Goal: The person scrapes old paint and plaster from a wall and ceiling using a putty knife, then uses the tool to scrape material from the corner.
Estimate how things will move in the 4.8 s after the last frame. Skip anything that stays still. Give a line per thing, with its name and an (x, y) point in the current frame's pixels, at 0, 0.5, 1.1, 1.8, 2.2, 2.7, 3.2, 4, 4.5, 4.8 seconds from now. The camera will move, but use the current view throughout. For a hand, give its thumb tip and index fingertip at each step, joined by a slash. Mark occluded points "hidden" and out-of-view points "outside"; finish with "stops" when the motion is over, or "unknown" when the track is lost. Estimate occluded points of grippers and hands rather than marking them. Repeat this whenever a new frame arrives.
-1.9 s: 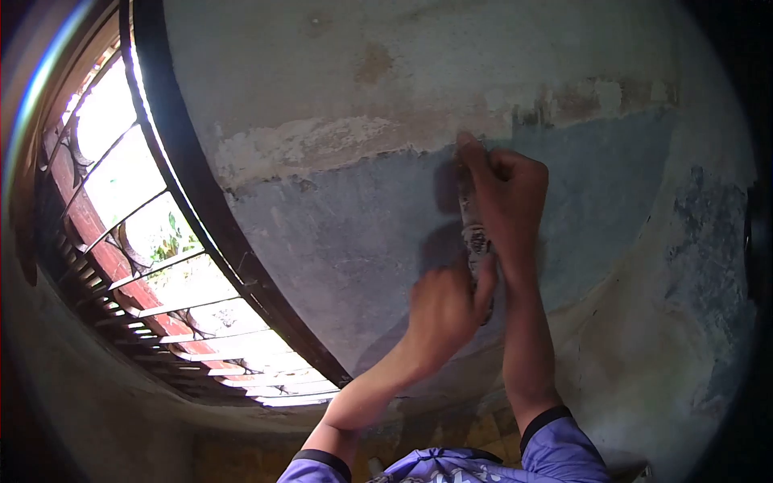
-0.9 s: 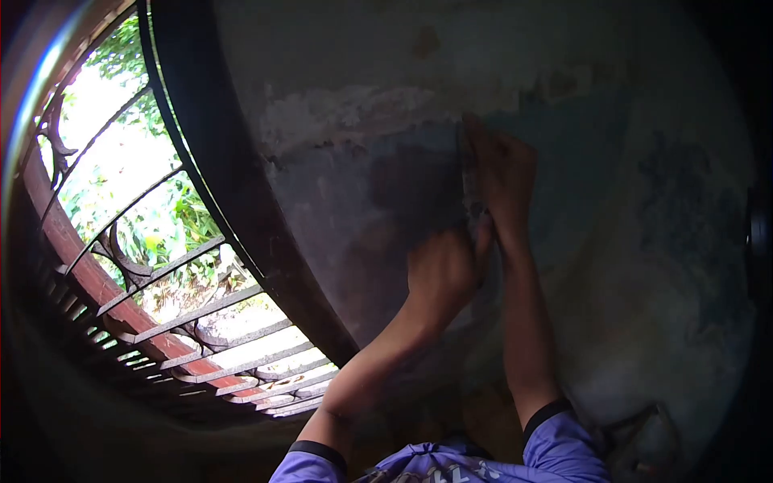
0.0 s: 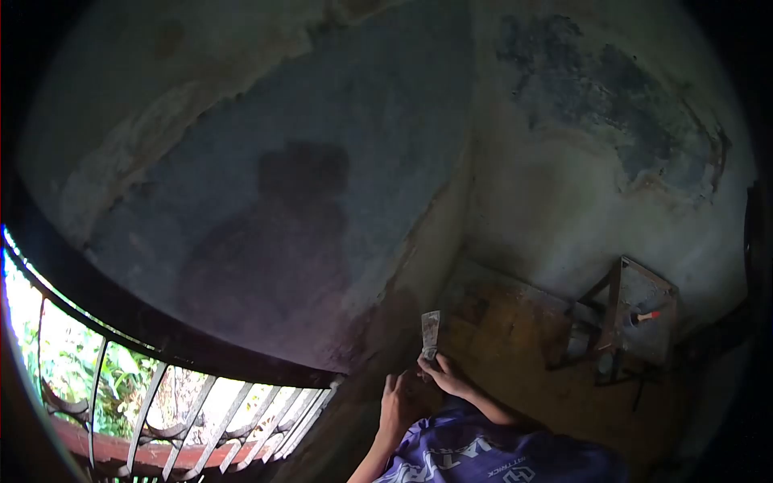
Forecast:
metal putty knife with a paint-stained handle: (430, 344) (455, 308) (446, 265) (476, 306) (512, 305) (490, 226) (470, 169) stops
folded grey piece of sandpaper: hidden (418, 371) (423, 342) (467, 340) (476, 286) (482, 228) (485, 182) (476, 176) (481, 175) (484, 175)
left hand: (420, 394)/(413, 376) (434, 369)/(424, 359) (432, 338)/(424, 331) (472, 327)/(466, 335) (512, 321)/(507, 317) (483, 234)/(481, 233) (455, 179)/(456, 174) (452, 175)/(458, 171) stops
right hand: (421, 359)/(421, 363) (452, 319)/(461, 312) (448, 268)/(441, 254) (487, 306)/(480, 307) (523, 302)/(511, 306) (502, 223)/(483, 224) (480, 168)/(466, 165) (479, 167)/(465, 163) (479, 165)/(463, 160) (482, 161)/(470, 156)

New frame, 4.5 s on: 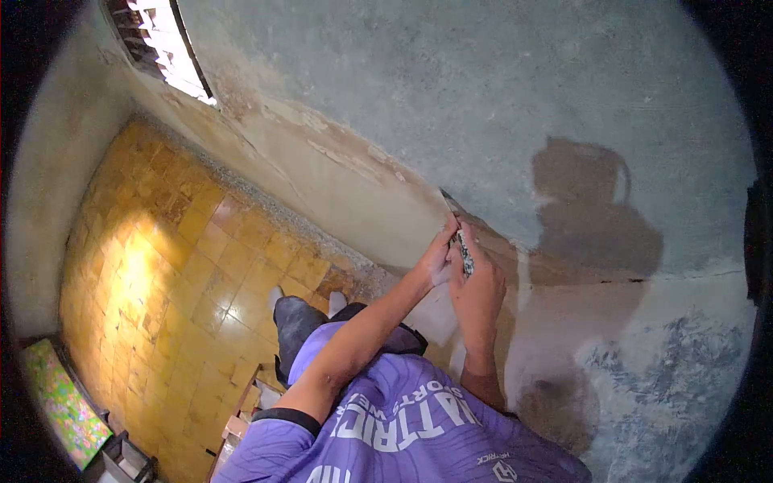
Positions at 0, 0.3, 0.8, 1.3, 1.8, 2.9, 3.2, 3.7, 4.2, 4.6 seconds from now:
metal putty knife with a paint-stained handle: (460, 234) (465, 239) (468, 253) (461, 245) (451, 242) (471, 275) (463, 244) (428, 262) (498, 259) (496, 266)
folded grey piece of sandpaper: (453, 273) (454, 279) (456, 289) (338, 340) (340, 343) (348, 325) (352, 341) (321, 340) (318, 313) (319, 312)
left hand: (450, 216)/(465, 228) (451, 221)/(461, 237) (450, 241)/(455, 252) (357, 299)/(358, 293) (332, 319)/(340, 309) (347, 315)/(336, 314) (354, 330)/(331, 329) (316, 315)/(302, 318) (313, 312)/(288, 294) (330, 314)/(291, 282)
right hand: (456, 253)/(466, 223) (464, 262)/(476, 239) (462, 266)/(460, 256) (441, 264)/(453, 268) (412, 264)/(427, 264) (433, 280)/(450, 282) (427, 263)/(437, 254) (406, 273)/(423, 251) (468, 272)/(485, 268) (453, 302)/(471, 289)

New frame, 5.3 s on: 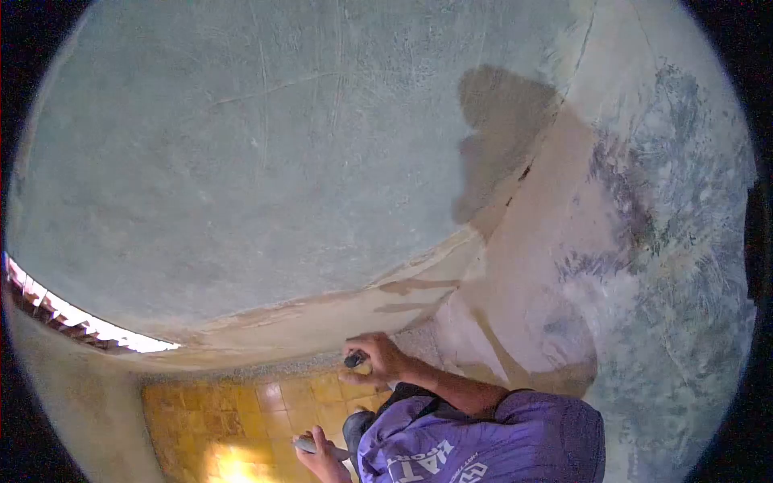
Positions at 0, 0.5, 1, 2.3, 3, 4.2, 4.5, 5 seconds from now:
metal putty knife with a paint-stained handle: (356, 356) (376, 370) (461, 442) outside hidden outside outside hidden
folded grey piece of sandpaper: (321, 448) (301, 439) (323, 437) outside (391, 467) hidden hidden outside
left hand: (316, 429)/(309, 430) (295, 425)/(295, 429) (333, 434)/(325, 420) outside (410, 472)/(414, 455) outside outside unknown
right hand: (345, 372)/(352, 356) (361, 376)/(375, 367) (467, 460)/(482, 449) outside unknown

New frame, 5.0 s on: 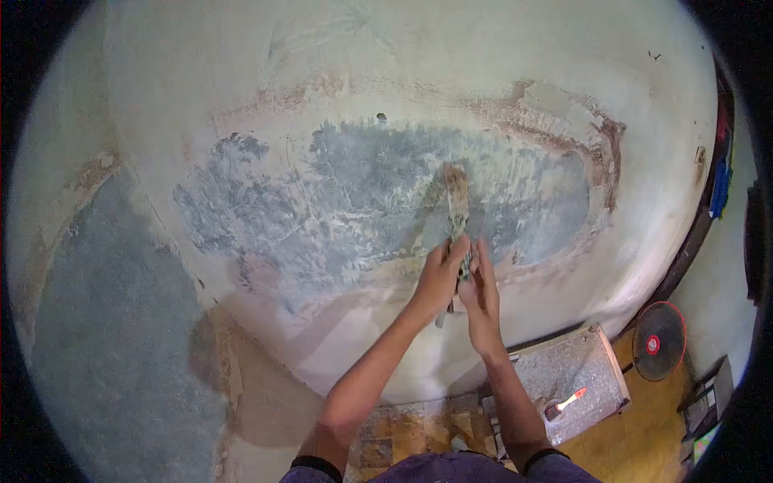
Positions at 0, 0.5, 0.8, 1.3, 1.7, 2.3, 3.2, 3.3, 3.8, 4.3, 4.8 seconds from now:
metal putty knife with a paint-stained handle: (459, 225) (464, 182) (469, 178) (466, 184) (472, 181) (465, 183) (458, 183) (457, 185) (445, 198) (447, 193) (453, 187)
folded grey piece of sandpaper: (442, 313) (463, 272) (470, 273) (465, 275) (474, 278) (457, 274) (449, 277) (442, 280) (415, 295) (418, 292) (420, 285)
left hand: (464, 238)/(466, 256) (471, 192)/(478, 219) (478, 185)/(486, 217) (477, 195)/(480, 218) (480, 190)/(488, 220) (475, 191)/(476, 223) (466, 194)/(465, 223) (463, 197)/(464, 227) (451, 203)/(457, 231) (458, 200)/(464, 220) (462, 198)/(462, 223)
right hand: (461, 281)/(480, 241) (471, 222)/(478, 188) (478, 216)/(482, 186) (482, 213)/(482, 179) (491, 212)/(486, 183) (481, 214)/(478, 186) (475, 209)/(474, 179) (474, 213)/(472, 182) (475, 194)/(467, 189) (448, 150)/(442, 166) (457, 141)/(451, 160)

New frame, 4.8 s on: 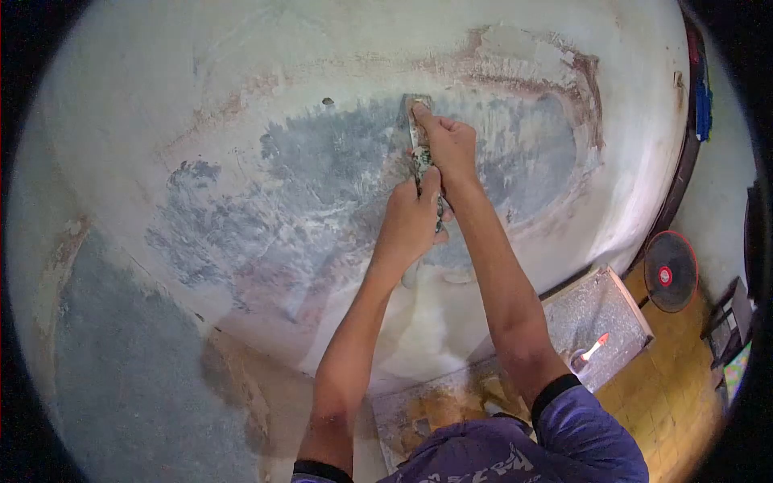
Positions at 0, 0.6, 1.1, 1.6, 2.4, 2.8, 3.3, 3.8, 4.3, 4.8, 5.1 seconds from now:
metal putty knife with a paint-stained handle: (423, 159) (417, 159) (425, 168) (435, 161) (431, 154) (430, 173) (481, 385) (528, 426) (535, 431) (549, 428) (512, 417)
folded grey piece of sandpaper: (409, 275) hidden hidden hidden hidden hidden (464, 407) (451, 449) (476, 470) outside (433, 472)
left hand: (435, 169)/(442, 196) (428, 168)/(434, 192) (438, 177)/(442, 203) (453, 186)/(444, 198) (443, 170)/(447, 192) (438, 179)/(446, 212) (475, 411)/(468, 397) (458, 455)/(457, 439) (483, 465)/(470, 455) (481, 482)/(468, 481) (436, 465)/(424, 463)
right hand: (416, 107)/(414, 130) (419, 106)/(414, 135) (427, 115)/(428, 149) (437, 112)/(438, 144) (433, 107)/(438, 142) (430, 116)/(430, 148) (476, 389)/(477, 379) (520, 432)/(526, 424) (535, 444)/(542, 428) (542, 417)/(552, 414) (507, 397)/(510, 400)

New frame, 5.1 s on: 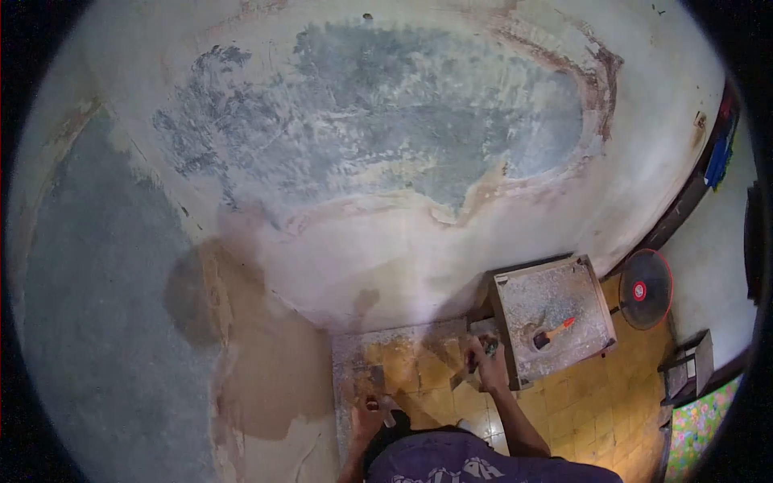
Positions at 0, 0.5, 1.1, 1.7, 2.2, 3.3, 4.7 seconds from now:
metal putty knife with a paint-stained handle: (472, 363) (438, 292) (454, 213) (499, 190) (534, 180) (554, 175) (563, 178)
folded grey piece of sandpaper: (384, 411) (336, 380) (371, 353) (373, 345) (389, 331) (405, 329) (426, 310)
left hand: (388, 403)/(376, 399) (345, 379)/(336, 374) (372, 344)/(368, 343) (374, 333)/(369, 330) (390, 318)/(386, 320) (409, 317)/(405, 313) (429, 300)/(426, 298)
right hand: (471, 341)/(473, 346) (419, 296)/(432, 296) (436, 228)/(451, 219) (483, 208)/(492, 205) (546, 175)/(538, 190) (564, 171)/(551, 186) (559, 172)/(559, 178)

